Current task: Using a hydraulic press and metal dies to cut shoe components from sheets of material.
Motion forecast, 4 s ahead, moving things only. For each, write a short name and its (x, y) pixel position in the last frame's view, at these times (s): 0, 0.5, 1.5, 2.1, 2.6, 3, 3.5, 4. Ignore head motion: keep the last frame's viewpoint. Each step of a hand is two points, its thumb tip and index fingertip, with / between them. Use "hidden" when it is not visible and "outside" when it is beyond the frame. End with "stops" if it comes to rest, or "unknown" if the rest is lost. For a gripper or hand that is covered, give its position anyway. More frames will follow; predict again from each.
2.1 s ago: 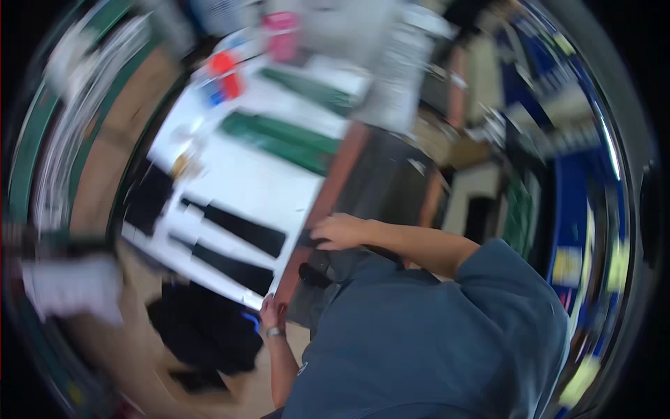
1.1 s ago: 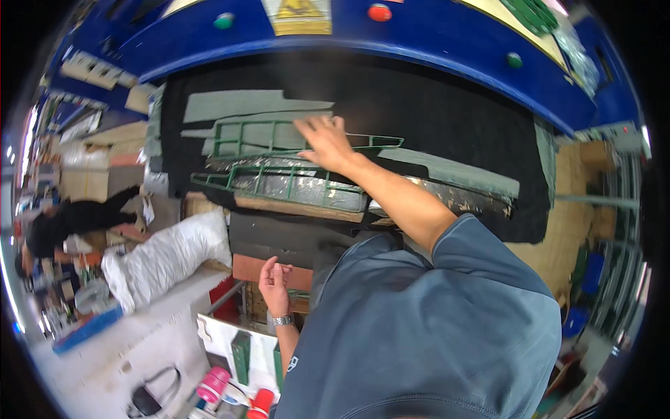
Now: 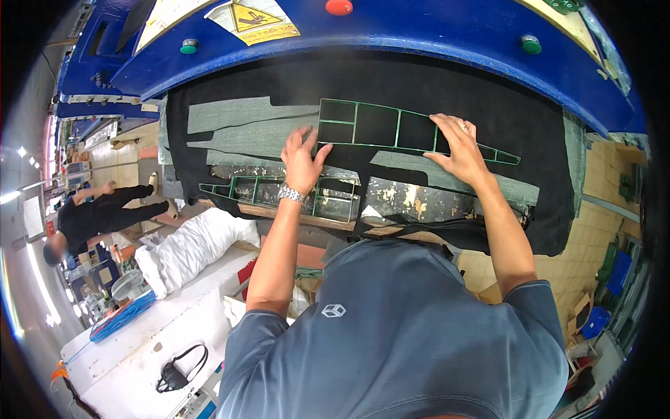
green metal cutting die: (403, 130) (409, 131) (412, 134) stops
green metal cutting die: (281, 193) (281, 193) (281, 193) (287, 193) (302, 194) (406, 154) (431, 100) (430, 103)
left hand: (330, 148)/(317, 132) (324, 148)/(317, 134) (327, 150)/(322, 138) (299, 213)/(300, 162) (289, 214)/(294, 171) (395, 178)/(412, 133) (311, 95)/(312, 83) (314, 105)/(320, 92)
right hand: (432, 155)/(434, 116) (486, 162)/(508, 135) (502, 169)/(515, 156) (502, 180)/(518, 165) (387, 208)/(392, 179) (426, 188)/(435, 139) (478, 133)/(482, 93) (476, 131)/(476, 100)

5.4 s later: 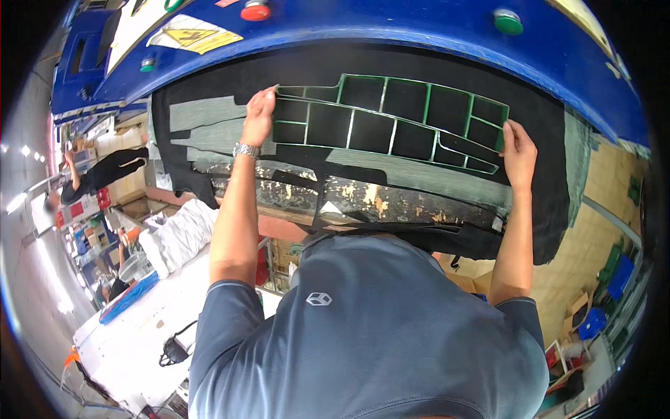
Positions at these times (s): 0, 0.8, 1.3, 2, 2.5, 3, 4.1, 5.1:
green metal cutting die: (377, 134) (377, 134) (377, 134) (377, 134) (377, 134) (372, 124) (389, 204) (389, 204)
green metal cutting die: (403, 100) hidden hidden hidden hidden (395, 92) (395, 92) (368, 97)
large black material sheet: (351, 60) (348, 97) (440, 135) (430, 119) (313, 81) (265, 76) stops
long black cut piece: hidden hidden hidden hidden hidden hidden (278, 165) (237, 164)
worn sliding press table: (327, 192) (334, 126) (337, 79) (337, 73) (335, 105) (338, 180) stops
left hand: (271, 94)/(275, 89) (325, 165)/(314, 155) (328, 116)/(317, 106) (323, 105)/(317, 100) (321, 141)/(314, 141) (265, 114)/(269, 115) (245, 176)/(231, 173) (235, 230)/(235, 227)
right hand: (505, 125)/(504, 119) (507, 71)/(507, 68) (479, 72)/(488, 82) (451, 138)/(457, 120) (448, 176)/(456, 162) (369, 150)/(368, 144) (325, 177)/(325, 141) (360, 106)/(345, 65)

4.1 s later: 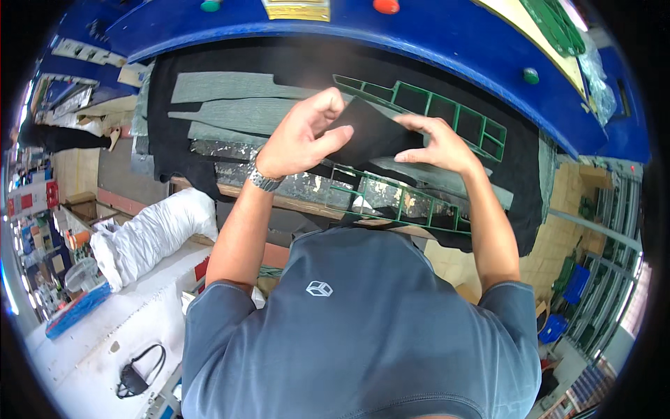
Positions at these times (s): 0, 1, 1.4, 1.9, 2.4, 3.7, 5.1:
green metal cutting die: (429, 107) (414, 106) (421, 95) (462, 104) (473, 118) (447, 129) (447, 129)
long black cut piece: (372, 134) (263, 145) (263, 145) (263, 145) (263, 145) (263, 145) (190, 188)
long black cut piece: hidden hidden hidden (433, 114) (345, 155) (247, 180) (189, 195)
left hand: (349, 132)/(335, 125) (234, 229)/(233, 225) (333, 108)/(322, 98) (439, 125)/(426, 106) (278, 144)/(277, 135) (237, 222)/(242, 205) (214, 192)/(205, 145)
right hand: (398, 159)/(402, 127) (405, 111)/(402, 74) (438, 120)/(438, 77) (477, 135)/(487, 91) (463, 134)/(472, 97) (313, 97)/(312, 96) (178, 128)/(171, 117)

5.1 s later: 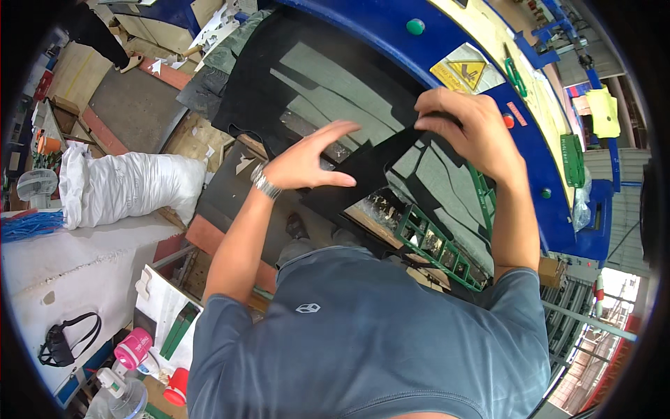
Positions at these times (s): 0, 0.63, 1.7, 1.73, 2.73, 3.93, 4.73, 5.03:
green metal cutting die: (434, 246) (434, 246) (434, 246) (434, 246) (434, 246) (434, 246) (434, 246) (441, 263)
green metal cutting die: (484, 199) (484, 199) hidden hidden hidden hidden (498, 220) (494, 218)
long black cut piece: (361, 168) (475, 151) (265, 381) (269, 386) (285, 388) stops
long black cut piece: (364, 174) (487, 161) (266, 383) (270, 388) (285, 388) stops
left hand: (350, 182)/(355, 134) (446, 234)/(451, 207) (318, 371)/(315, 362) (319, 372)/(316, 364) (305, 363)/(306, 351) (302, 346)/(301, 341) (387, 298)/(389, 281) (424, 276)/(446, 249)
right hand: (422, 120)/(427, 108) outside (160, 381)/(156, 375) (175, 393)/(171, 389) (262, 410)/(261, 412) (328, 288)/(324, 283) (485, 221)/(490, 215) (477, 222)/(483, 216)

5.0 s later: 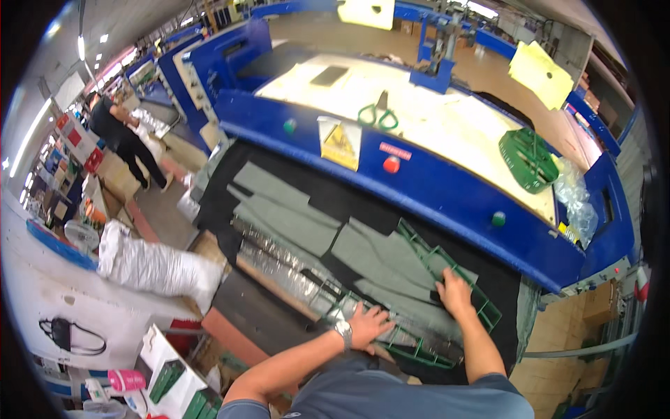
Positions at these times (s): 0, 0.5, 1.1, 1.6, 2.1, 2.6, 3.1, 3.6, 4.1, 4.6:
green metal cutting die: (389, 335) (374, 319) (215, 289) (168, 359) (164, 400) (180, 392) (196, 404) (195, 404) (195, 404) hidden
green metal cutting die: (448, 272) (443, 261) (266, 248) (171, 336) (163, 378) (181, 381) (198, 395) (206, 395) (206, 395) hidden
left hand: (369, 350)/(393, 319) (359, 336)/(372, 302) (240, 303)/(225, 284) (178, 357)/(174, 348) (165, 390)/(169, 386) outside (282, 416)/(288, 410) outside (182, 360)/(184, 356) (217, 204)/(224, 203)
right hand: (438, 284)/(446, 276) (442, 276)/(443, 271) (262, 265)/(261, 264) (166, 352)/(164, 350) (158, 393)/(157, 392) (179, 394)/(180, 393) (190, 406)/(193, 405) (180, 369)/(179, 364) (304, 284)/(308, 280) (469, 284)/(456, 281)

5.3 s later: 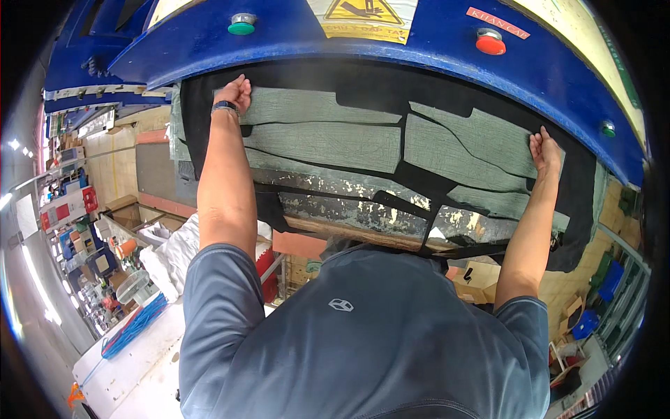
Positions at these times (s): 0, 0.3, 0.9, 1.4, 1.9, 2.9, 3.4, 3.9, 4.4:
large black material sheet: (382, 86) (380, 99) (369, 109) (356, 111) (308, 118) (462, 133) (493, 145) (504, 147) (464, 134)
left hand: (245, 73)/(247, 80) (248, 92)/(243, 107) (247, 129)/(238, 144) (210, 159)/(207, 170) (214, 196)/(209, 196) (258, 195)/(244, 184) (309, 193)/(288, 173) (325, 191)/(308, 181) (368, 187)/(374, 197)
right hand: (543, 129)/(541, 137) (543, 149)/(541, 159) (538, 175)/(535, 188) (539, 177)/(548, 180) (464, 116)/(481, 103) (574, 238)/(581, 245) (558, 274)/(555, 284) (579, 236)/(577, 241) (581, 171)/(587, 181)

